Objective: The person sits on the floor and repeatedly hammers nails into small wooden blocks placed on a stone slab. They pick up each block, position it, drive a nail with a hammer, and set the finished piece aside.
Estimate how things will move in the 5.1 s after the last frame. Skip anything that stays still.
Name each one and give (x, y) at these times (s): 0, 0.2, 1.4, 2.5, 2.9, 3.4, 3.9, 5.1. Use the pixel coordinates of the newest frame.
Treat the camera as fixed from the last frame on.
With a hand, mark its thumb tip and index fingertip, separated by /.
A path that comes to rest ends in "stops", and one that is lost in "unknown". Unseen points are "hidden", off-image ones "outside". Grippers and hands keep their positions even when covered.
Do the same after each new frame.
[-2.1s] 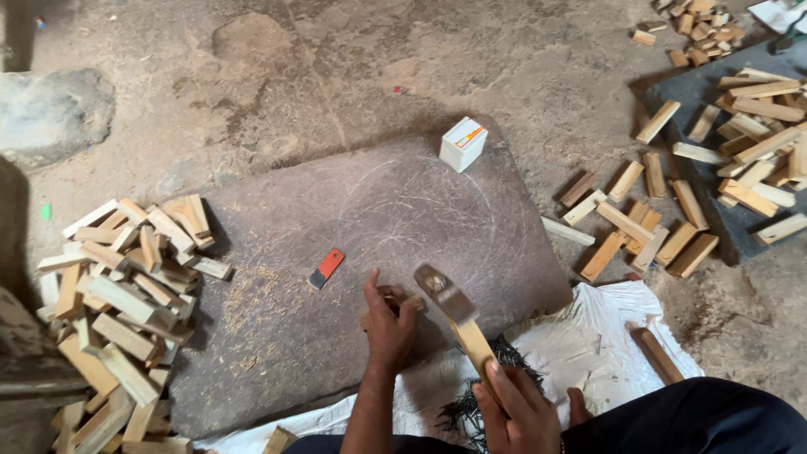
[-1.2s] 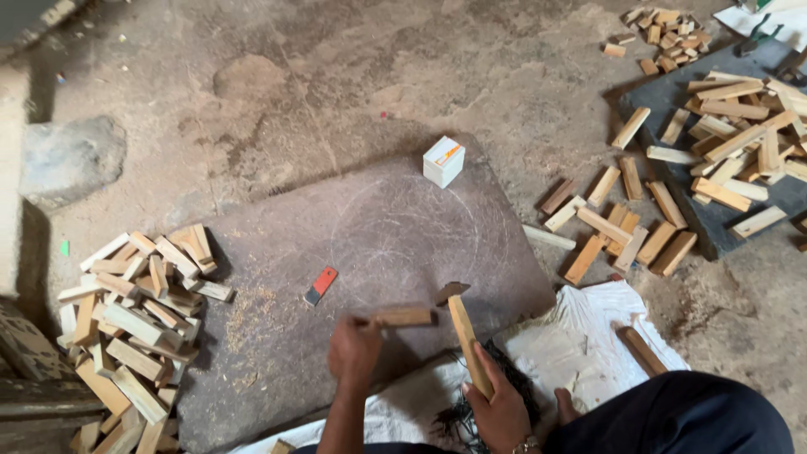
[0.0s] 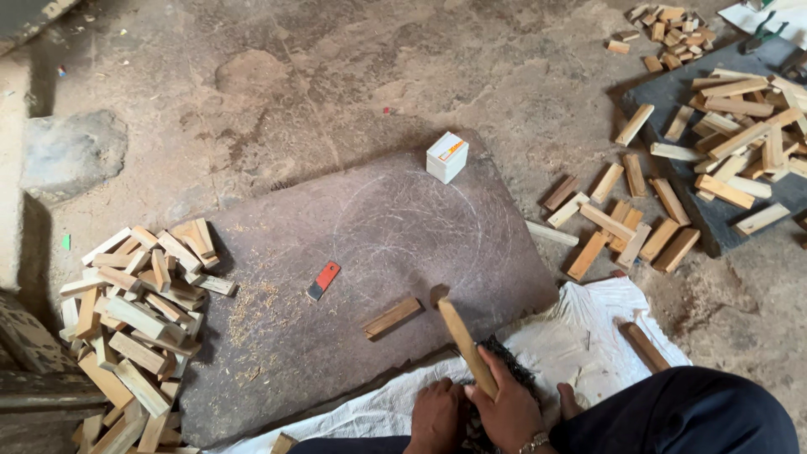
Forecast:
hammer with wooden handle: (462, 338) (455, 338) (471, 353) (468, 353) (452, 328) (446, 323) (443, 315) (477, 315)
dark brown wooden block: (391, 318) (391, 318) (389, 318) (384, 319) (385, 321) (383, 322) (384, 319) (468, 230)
left hand: (465, 404)/(460, 398) (464, 400)/(460, 399) (400, 307)/(403, 297) (403, 304)/(405, 295) (406, 307)/(394, 284) (407, 309)/(379, 279) (404, 310)/(371, 277) (484, 250)/(466, 240)
right hand: (469, 386)/(481, 343) (465, 389)/(475, 347) (475, 370)/(466, 373) (473, 376)/(465, 366) (469, 384)/(479, 341) (467, 385)/(472, 344) (458, 376)/(467, 336) (478, 367)/(481, 352)

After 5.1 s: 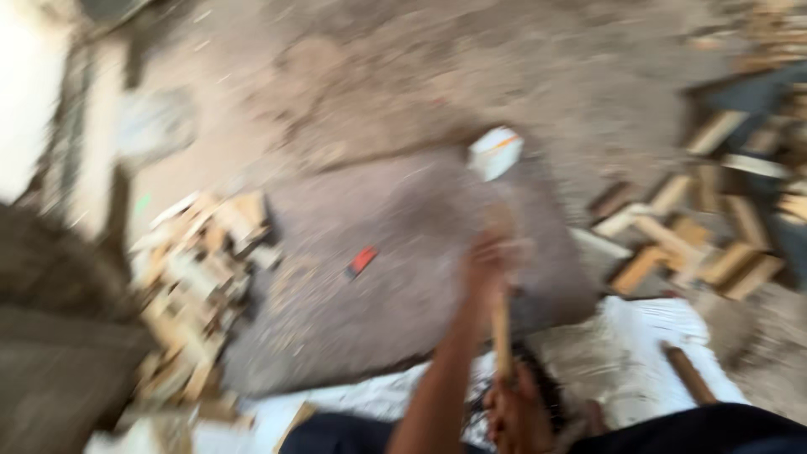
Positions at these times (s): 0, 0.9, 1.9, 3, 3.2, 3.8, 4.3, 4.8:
hammer with wooden handle: (501, 322) (500, 344) (524, 342) (482, 346) (489, 343) stops
dark brown wooden block: (502, 233) (626, 227) stops
orange-brown wooden block: hidden (220, 414) (427, 318) (413, 318) stops
left hand: (514, 257)/(497, 244) (254, 408)/(229, 431) (392, 324)/(402, 340) (487, 407)/(485, 409) (490, 408)/(487, 407) (452, 372)/(453, 363) (434, 313)/(436, 305) (431, 303)/(430, 297)
right hand: (494, 375)/(500, 360) (496, 369)/(499, 347) (515, 363)/(523, 345) (485, 401)/(502, 356) (488, 396)/(509, 356) (487, 381)/(504, 351) stops

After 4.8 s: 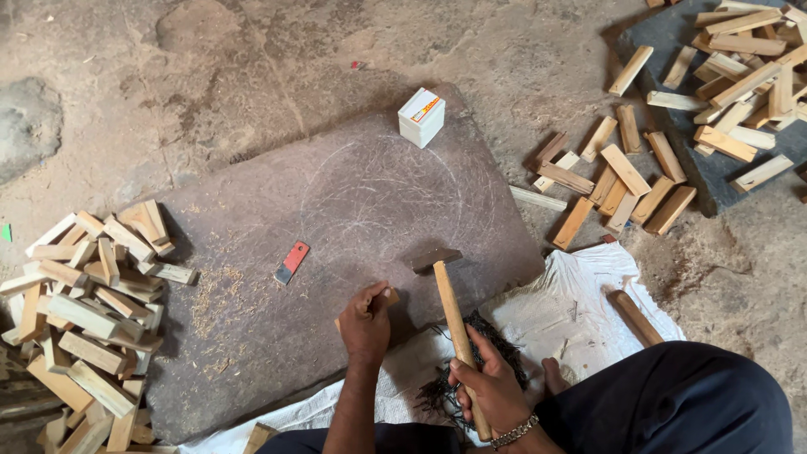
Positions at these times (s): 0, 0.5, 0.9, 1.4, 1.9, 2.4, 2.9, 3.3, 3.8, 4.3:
hammer with wooden handle: (455, 325) (450, 318) (427, 320) (429, 324) (424, 323) (462, 314) (458, 311) (459, 316) (438, 324) (444, 329)
orange-brown wooden block: (367, 311) (365, 310) (362, 310) (363, 310) (363, 310) (370, 307) (368, 325) (379, 299) (367, 311) (367, 311)
left hand: (385, 291)/(383, 285) (388, 294)/(388, 287) (392, 297)/(368, 271) (394, 296)/(363, 268) (379, 302)/(351, 269) (382, 310)/(377, 281) (353, 321)/(345, 297) (379, 310)/(378, 288) (448, 386)/(444, 380) (443, 378)/(438, 377)
right hand: (452, 363)/(463, 327) (451, 367)/(469, 323) (452, 388)/(453, 332) (453, 385)/(454, 336) (454, 391)/(455, 346) (461, 365)/(478, 325) (454, 365)/(470, 324) (455, 363)/(471, 323) (452, 385)/(463, 334) (453, 385)/(468, 339)

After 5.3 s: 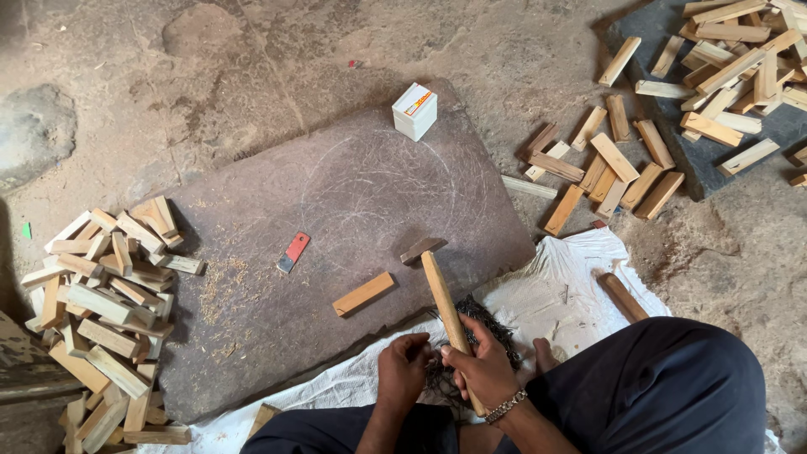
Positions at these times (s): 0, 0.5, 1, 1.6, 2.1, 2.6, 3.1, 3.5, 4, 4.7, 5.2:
hammer with wooden handle: (446, 310) (446, 311) (445, 309) (426, 304) (423, 301) (416, 300) (422, 308) (450, 301) (447, 297) (456, 299) (463, 299)
orange-brown wooden block: (363, 294) (362, 291) (361, 289) (357, 292) (358, 293) (360, 290) (360, 293) (371, 285) (454, 199) hidden hidden
light tan wooden block: (261, 421) (261, 421) (261, 421) (261, 421) (261, 421) (261, 421) (261, 421) (261, 421) (261, 421) (261, 421) (236, 428)
left hand: (425, 347)/(424, 336) (379, 280)/(377, 272) (381, 273)/(380, 268) (388, 280)/(363, 254) (390, 280)/(359, 252) (375, 285)/(352, 261) (374, 286)/(352, 261) (378, 294)/(372, 268) (462, 234)/(453, 222) outside (242, 442)/(238, 439)
right hand: (443, 351)/(456, 317) (443, 350)/(456, 319) (441, 351)/(455, 318) (445, 362)/(450, 315) (447, 362)/(448, 318) (440, 359)/(440, 313) (445, 364)/(445, 316) (445, 351)/(459, 315) (448, 344)/(459, 313) (454, 330)/(452, 309) (462, 331)/(463, 302)

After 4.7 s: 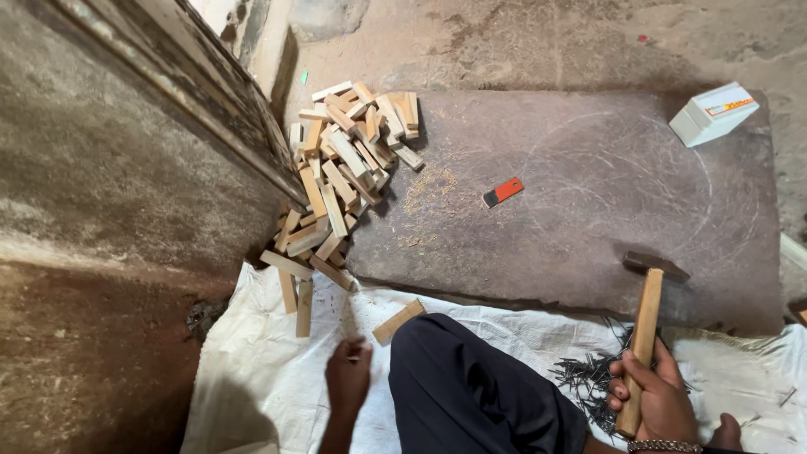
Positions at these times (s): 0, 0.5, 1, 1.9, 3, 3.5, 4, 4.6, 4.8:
hammer with wooden handle: (646, 328) (651, 333) (657, 333) (663, 324) (615, 304) (621, 308) (626, 312) (625, 323) (628, 325)
light tan wooden block: (398, 322) (384, 308) (495, 259) (575, 260) (551, 258) stops
left hand: (370, 338)/(363, 333) (386, 321)/(381, 317) (486, 275)/(491, 264) (581, 273)/(580, 256) unknown
right hand: (629, 354)/(631, 334) (634, 361)/(644, 335) (635, 362)/(650, 345) (630, 358)/(674, 336) (611, 336)/(634, 320) unknown

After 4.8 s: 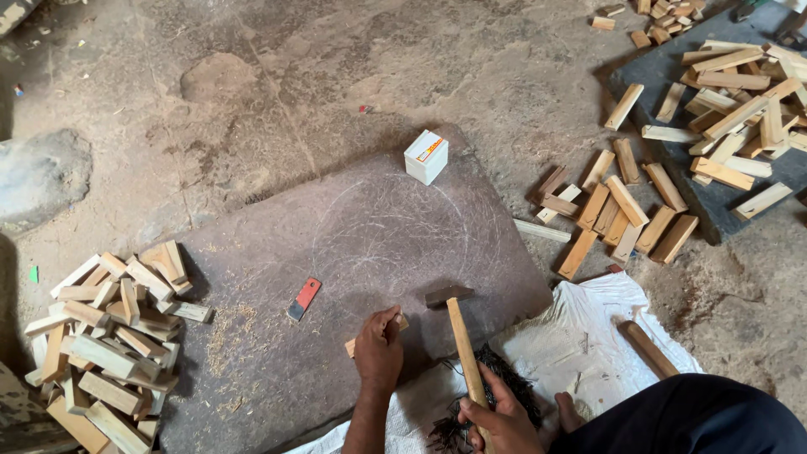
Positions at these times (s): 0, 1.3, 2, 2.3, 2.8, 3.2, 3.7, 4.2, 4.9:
hammer with wooden handle: (467, 353) (449, 342) (442, 351) (450, 337) (464, 339) (465, 341) (462, 342) (446, 351) (452, 355)
left hand: (394, 319)/(396, 310) (403, 323)/(381, 299) (386, 322)/(360, 293) (387, 323)/(363, 294) (399, 320)/(391, 304) (368, 324)/(328, 328) (382, 344)/(384, 323) (436, 389)/(429, 387) (458, 413)/(454, 401)
right hand: (463, 400)/(474, 367) (476, 414)/(482, 369) (473, 423)/(469, 375) (475, 409)/(481, 361) (466, 392)/(480, 345) (466, 391)/(479, 352) (464, 389)/(473, 355) (464, 414)/(471, 359) (465, 417)/(476, 368)

